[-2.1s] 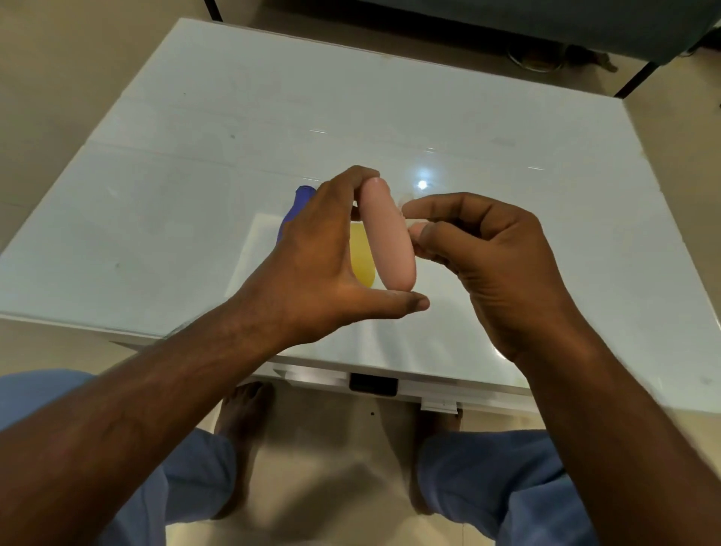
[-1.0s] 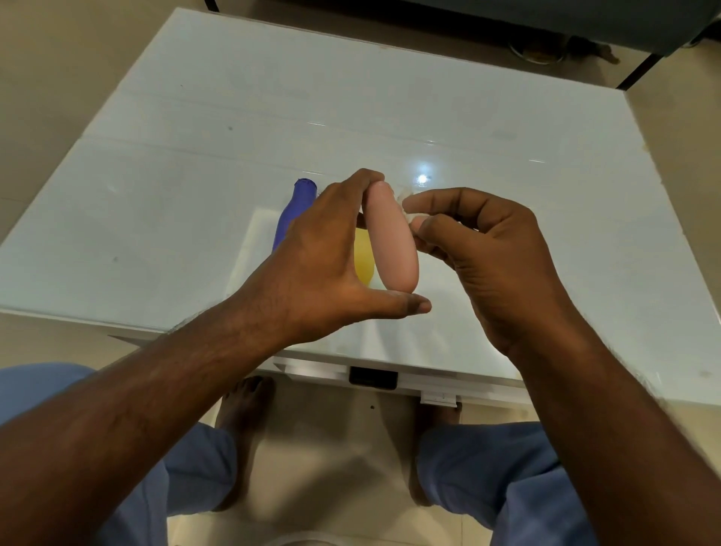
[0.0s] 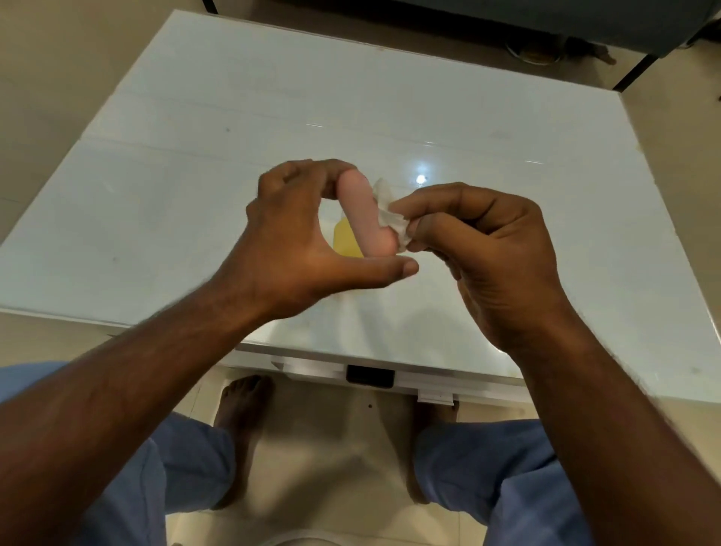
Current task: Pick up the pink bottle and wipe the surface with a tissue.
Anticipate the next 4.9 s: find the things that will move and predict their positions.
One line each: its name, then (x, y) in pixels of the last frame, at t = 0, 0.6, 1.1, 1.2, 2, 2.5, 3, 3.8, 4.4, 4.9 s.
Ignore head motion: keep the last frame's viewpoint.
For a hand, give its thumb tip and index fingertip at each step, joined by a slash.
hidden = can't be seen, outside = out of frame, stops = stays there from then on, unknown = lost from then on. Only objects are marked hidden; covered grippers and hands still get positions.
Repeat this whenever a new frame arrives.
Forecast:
pink bottle: (364, 216) (381, 233) (368, 209) (382, 244) (376, 232) (378, 234) (380, 237) (370, 233) (369, 223) (385, 226)
crumpled white tissue: (390, 214) (389, 205) (382, 240) (382, 215) (383, 208) (384, 208) (385, 211) (379, 220) (384, 211) (378, 178)
left hand: (418, 274)/(368, 181) (421, 300)/(377, 189) (418, 276)/(372, 187) (417, 303)/(381, 193) (421, 280)/(371, 185) (421, 283)/(374, 187) (425, 290)/(379, 198) (421, 281)/(373, 191) (419, 274)/(374, 176) (427, 280)/(384, 175)
right hand: (419, 222)/(403, 206) (418, 220)/(401, 207) (419, 234)/(395, 229) (416, 222)/(392, 214) (417, 219)/(396, 212) (418, 218)/(397, 210) (421, 218)/(398, 212) (417, 223)/(398, 221) (426, 224)/(398, 217) (424, 214)/(396, 185)

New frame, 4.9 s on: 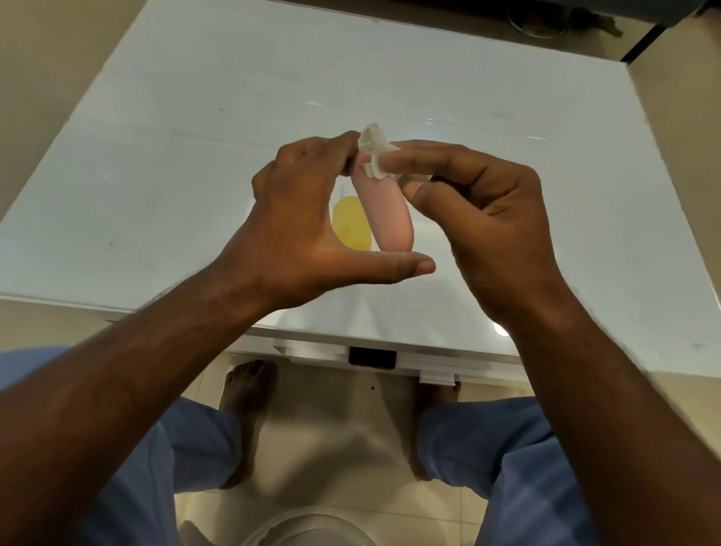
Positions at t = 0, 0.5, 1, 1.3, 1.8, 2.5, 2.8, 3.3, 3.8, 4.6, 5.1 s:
pink bottle: (384, 203) (386, 209) (387, 210) (388, 211) (390, 212) (389, 212) (389, 213) (390, 216) (391, 216) (389, 205) (358, 128)
crumpled white tissue: (376, 153) (380, 157) (381, 158) (380, 159) (382, 160) (382, 162) (381, 162) (381, 163) (382, 163) (381, 151) (398, 146)
left hand: (428, 256)/(383, 151) (430, 261)/(383, 155) (431, 263)/(384, 157) (434, 263)/(387, 158) (436, 262)/(388, 159) (436, 266)/(387, 160) (435, 264)/(386, 159) (437, 264)/(388, 163) (436, 265)/(388, 161) (434, 256)/(386, 165) (400, 145)/(403, 158)
right hand: (424, 190)/(395, 160) (426, 184)/(398, 163) (425, 184)/(400, 166) (426, 182)/(401, 164) (427, 182)/(401, 167) (428, 183)/(401, 170) (426, 183)/(401, 170) (430, 184)/(402, 170) (428, 184)/(403, 170) (430, 188)/(397, 165) (450, 153)/(405, 152)

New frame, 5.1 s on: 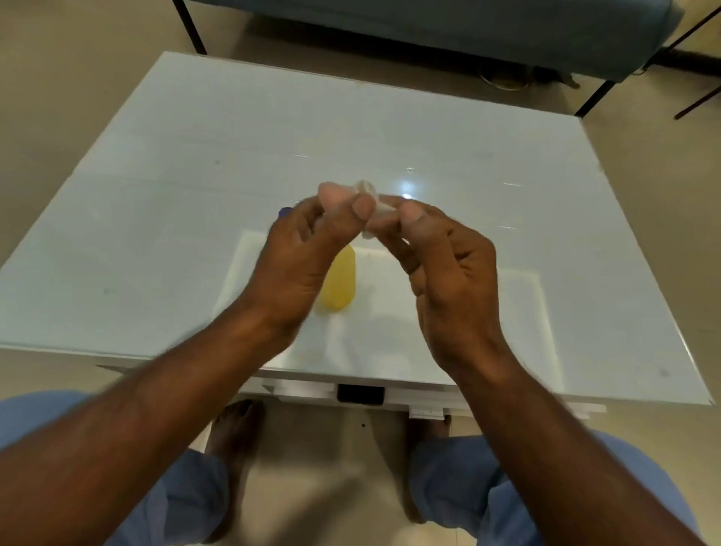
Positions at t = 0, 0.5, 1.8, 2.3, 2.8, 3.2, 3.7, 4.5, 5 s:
pink bottle: (336, 198) (373, 188) (390, 208) (380, 260) (389, 274) (385, 277) (379, 284) stops
crumpled white tissue: (373, 205) (380, 187) (395, 239) (404, 267) (421, 271) (353, 236) (352, 229) (351, 215) (345, 219)
yellow bottle with clear cap: (339, 275) (339, 275) (339, 275) (339, 275) (339, 275) (336, 271) (360, 232) (318, 232) (317, 236)
left hand: (374, 206)/(379, 213) (378, 213)/(374, 202) (396, 255)/(353, 179) (409, 309)/(364, 237) (344, 308)/(325, 234) (357, 310)/(337, 217) (397, 270)/(351, 181) (341, 240)/(338, 200) (344, 237)/(348, 205)
right hand: (417, 212)/(380, 209) (405, 213)/(384, 200) (403, 214)/(383, 222) (371, 273)/(382, 258) (399, 274)/(420, 266) (351, 241)/(352, 216) (395, 215)/(385, 206) (386, 232)/(373, 211) (376, 236)/(363, 217)

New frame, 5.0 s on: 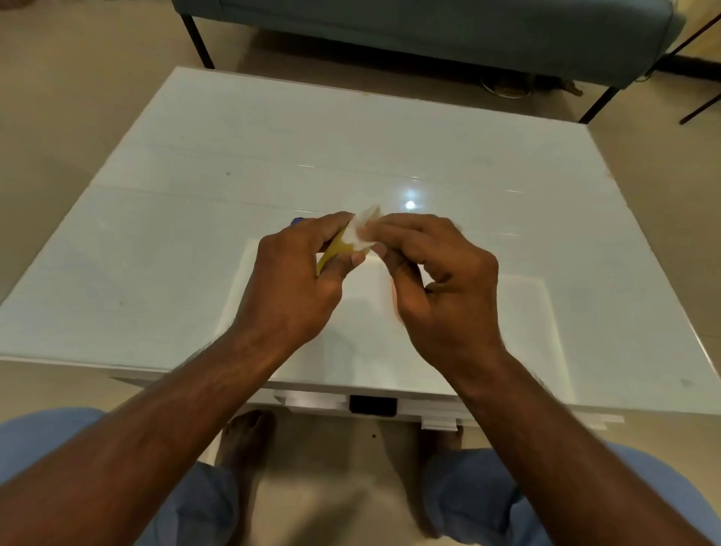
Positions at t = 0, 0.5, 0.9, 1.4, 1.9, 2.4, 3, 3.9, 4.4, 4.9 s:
pink bottle: (398, 295) (405, 280) (385, 265) (358, 258) (359, 276) (400, 290) (391, 294) (405, 284) (416, 284) (416, 284)
crumpled white tissue: (362, 230) (401, 254) (428, 271) (373, 230) (364, 243) hidden hidden (468, 253) (468, 253) (484, 337)
yellow bottle with clear cap: (336, 248) (353, 299) (348, 306) (348, 306) (348, 306) (348, 306) (348, 306) (348, 266) stops
left hand: (360, 247)/(364, 216) (360, 276)/(348, 245) (370, 236)/(353, 223) (389, 246)/(384, 229) (376, 242)/(378, 225) (411, 268)/(390, 253) (361, 345)/(377, 269) (348, 301)/(359, 232) (348, 310)/(360, 240) (341, 300)/(347, 227)
right hand: (393, 247)/(380, 227) (389, 285)/(430, 301) (384, 265)/(402, 278) (400, 250)/(391, 228) (391, 259)/(378, 243) (428, 302)/(420, 298) (419, 318)/(418, 276) (412, 317)/(391, 261) (405, 288)/(394, 260) (483, 367)/(463, 334)

